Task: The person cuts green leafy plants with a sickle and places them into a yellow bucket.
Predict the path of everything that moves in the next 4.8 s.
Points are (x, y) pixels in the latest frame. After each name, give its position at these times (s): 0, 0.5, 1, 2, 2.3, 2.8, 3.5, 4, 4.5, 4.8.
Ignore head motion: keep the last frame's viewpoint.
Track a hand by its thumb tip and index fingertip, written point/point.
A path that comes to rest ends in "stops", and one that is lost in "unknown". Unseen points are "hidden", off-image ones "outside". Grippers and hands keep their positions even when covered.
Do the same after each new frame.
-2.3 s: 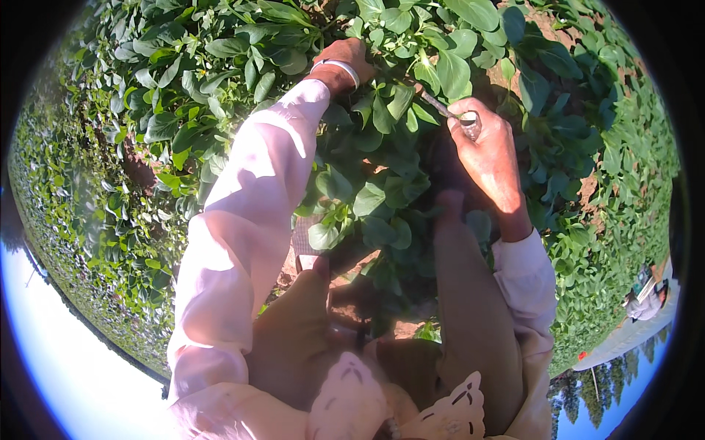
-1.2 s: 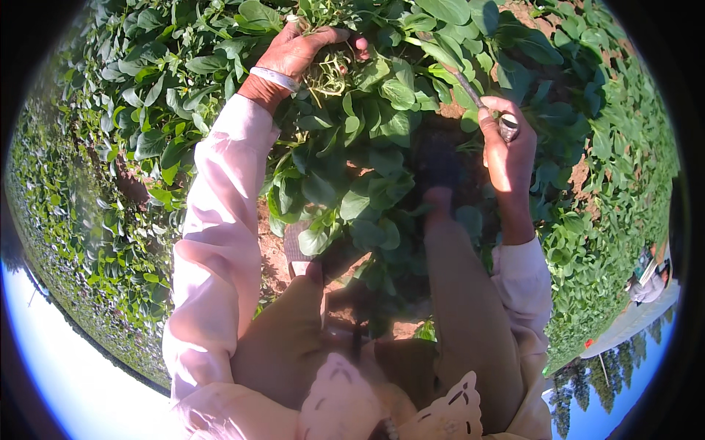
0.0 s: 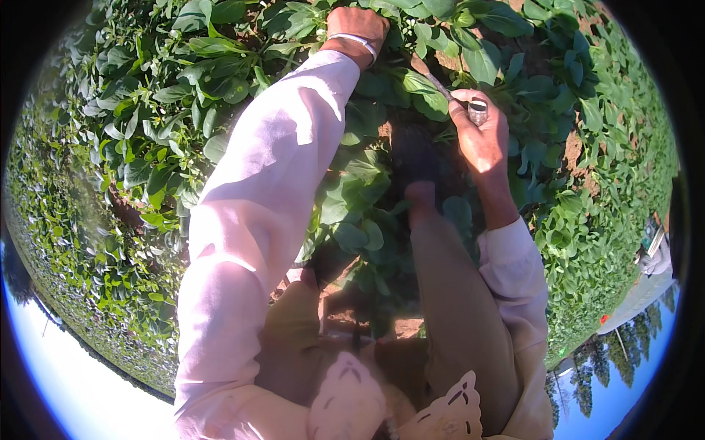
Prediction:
small metal sickle: (443, 89) (427, 83) (353, 118) (403, 92) (400, 86) (401, 70) (414, 58) (389, 63) (258, 84) (334, 59)
bunch of green leafy plants: (390, 38) (337, 31) (260, 71) (355, 22) (304, 31) (381, 39) (290, 31) (206, 85) (149, 144) (195, 99)
left hand: (370, 29)/(366, 31) outside (266, 39)/(268, 47) (345, 26)/(344, 20) (309, 15)/(303, 7) (358, 46)/(355, 20) (300, 13)/(305, 14) (211, 65)/(219, 64) (133, 129)/(151, 125) (207, 99)/(206, 90)
right hand: (452, 103)/(453, 99) (441, 102)/(443, 95) (387, 152)/(380, 132) (408, 105)/(413, 96) (409, 99)/(412, 90) (401, 76)/(407, 76) (428, 80)/(429, 74) (410, 90)/(412, 76) (300, 112)/(284, 89) (355, 77)/(356, 65)

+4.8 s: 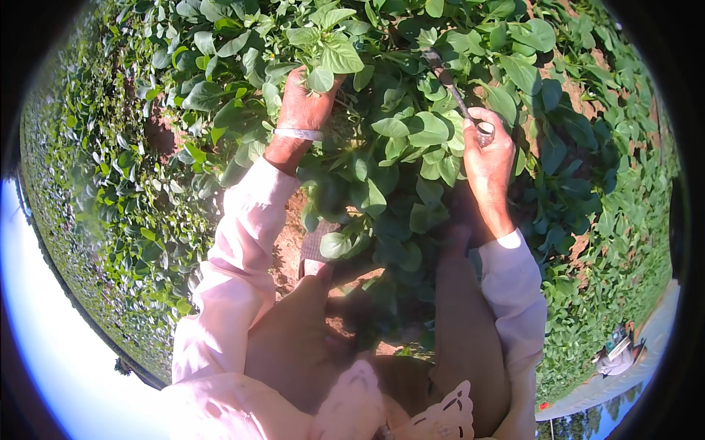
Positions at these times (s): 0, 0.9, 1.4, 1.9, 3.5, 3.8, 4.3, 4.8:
small metal sickle: (458, 100) (411, 110) (404, 111) (406, 112) (403, 92) (410, 87) (372, 84) (392, 89)
bunch of green leafy plants: (325, 60) (297, 135) (355, 89) (336, 65) (332, 55) (289, 56) (328, 47) (326, 45)
left hand: (341, 68)/(337, 58) (340, 142)/(344, 117) (351, 97)/(351, 81) (342, 80)/(327, 69) (325, 67)/(322, 50) (309, 67)/(303, 61) (329, 56)/(338, 38) (323, 51)/(319, 44)
right hand: (467, 123)/(472, 114) (426, 144)/(427, 121) (408, 124)/(411, 114) (409, 118)/(411, 113) (414, 103)/(415, 96) (422, 105)/(422, 98) (375, 93)/(378, 83) (402, 110)/(404, 97)

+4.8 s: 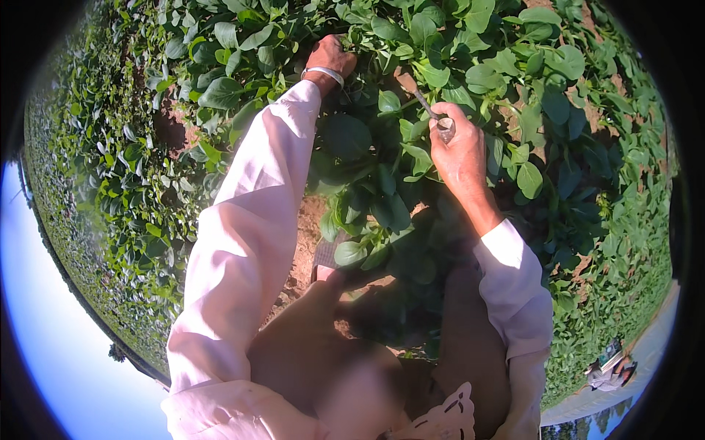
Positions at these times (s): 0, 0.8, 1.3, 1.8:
small metal sickle: (424, 103) (439, 84) (427, 60) (421, 69)
bunch of green leafy plants: (352, 46) (364, 52) (381, 25) (366, 32)
left hand: (350, 53)/(344, 45) (362, 70)/(364, 53) (376, 37)/(387, 18) (352, 61)/(361, 32)
right hand: (432, 125)/(435, 112) (443, 98)/(445, 87) (427, 64)/(430, 59) (415, 75)/(419, 63)

